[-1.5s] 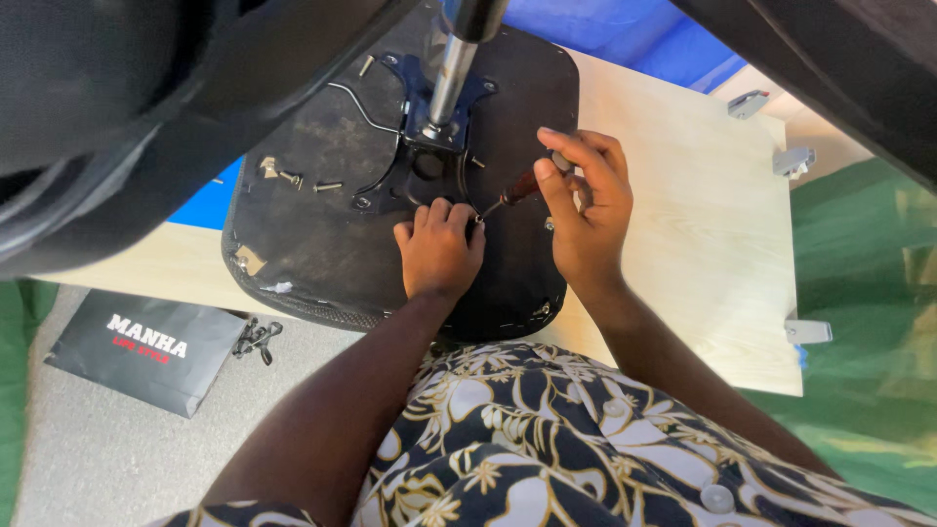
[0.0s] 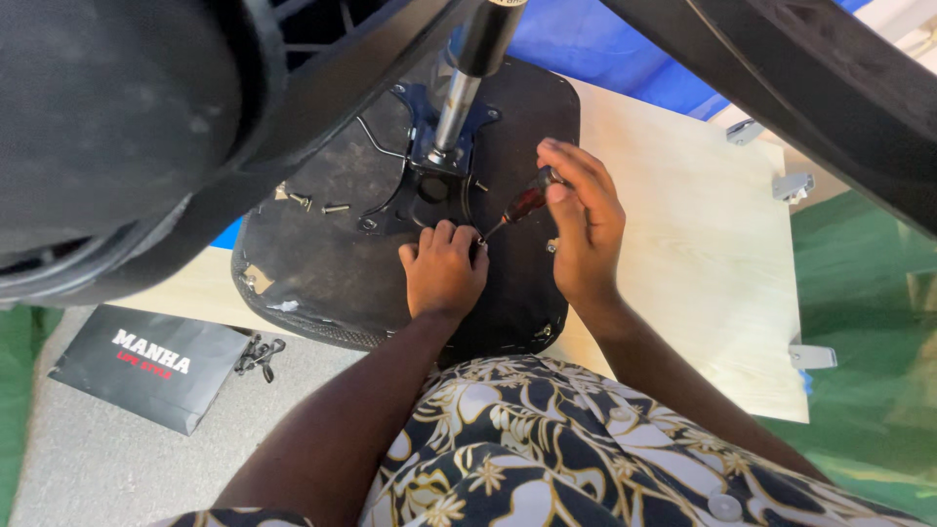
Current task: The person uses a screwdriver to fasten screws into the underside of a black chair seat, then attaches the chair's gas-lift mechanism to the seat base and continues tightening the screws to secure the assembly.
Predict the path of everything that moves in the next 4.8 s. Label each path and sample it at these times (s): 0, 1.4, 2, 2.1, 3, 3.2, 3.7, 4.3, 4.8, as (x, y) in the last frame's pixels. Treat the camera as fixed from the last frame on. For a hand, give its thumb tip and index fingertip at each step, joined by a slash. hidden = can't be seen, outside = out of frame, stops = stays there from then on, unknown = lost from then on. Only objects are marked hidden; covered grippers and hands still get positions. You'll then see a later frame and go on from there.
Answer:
right hand: (551, 189)/(543, 155) (561, 186)/(546, 158) (559, 185)/(545, 149) (554, 185)/(549, 148) (553, 192)/(544, 155) (532, 195)/(531, 167) (524, 197)/(525, 170) (538, 191)/(534, 163) (540, 190)/(537, 164)

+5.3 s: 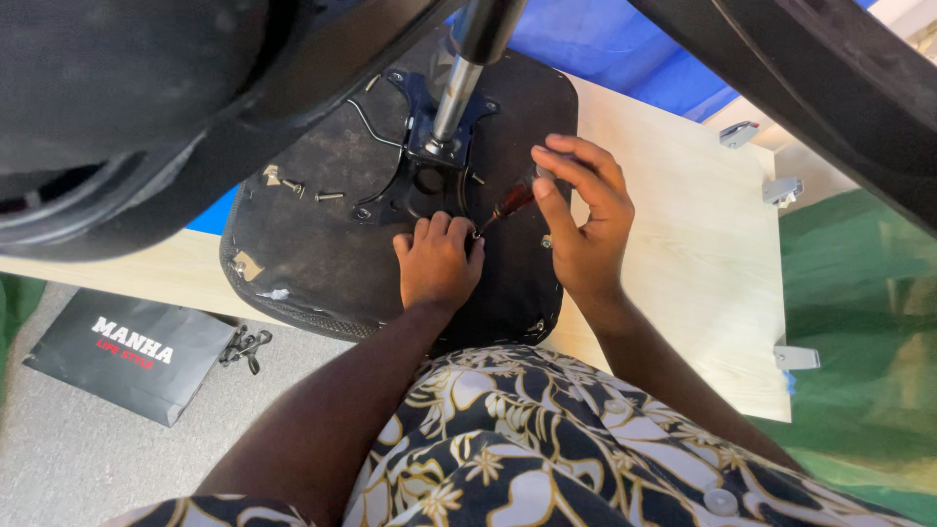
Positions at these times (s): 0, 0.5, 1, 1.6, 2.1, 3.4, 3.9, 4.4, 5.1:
right hand: (538, 184)/(538, 159) (549, 180)/(545, 154) (557, 179)/(543, 155) (557, 177)/(544, 151) (559, 179)/(544, 151) (537, 184)/(536, 157) (532, 184)/(534, 158) (531, 180)/(531, 158) (545, 179)/(540, 144)

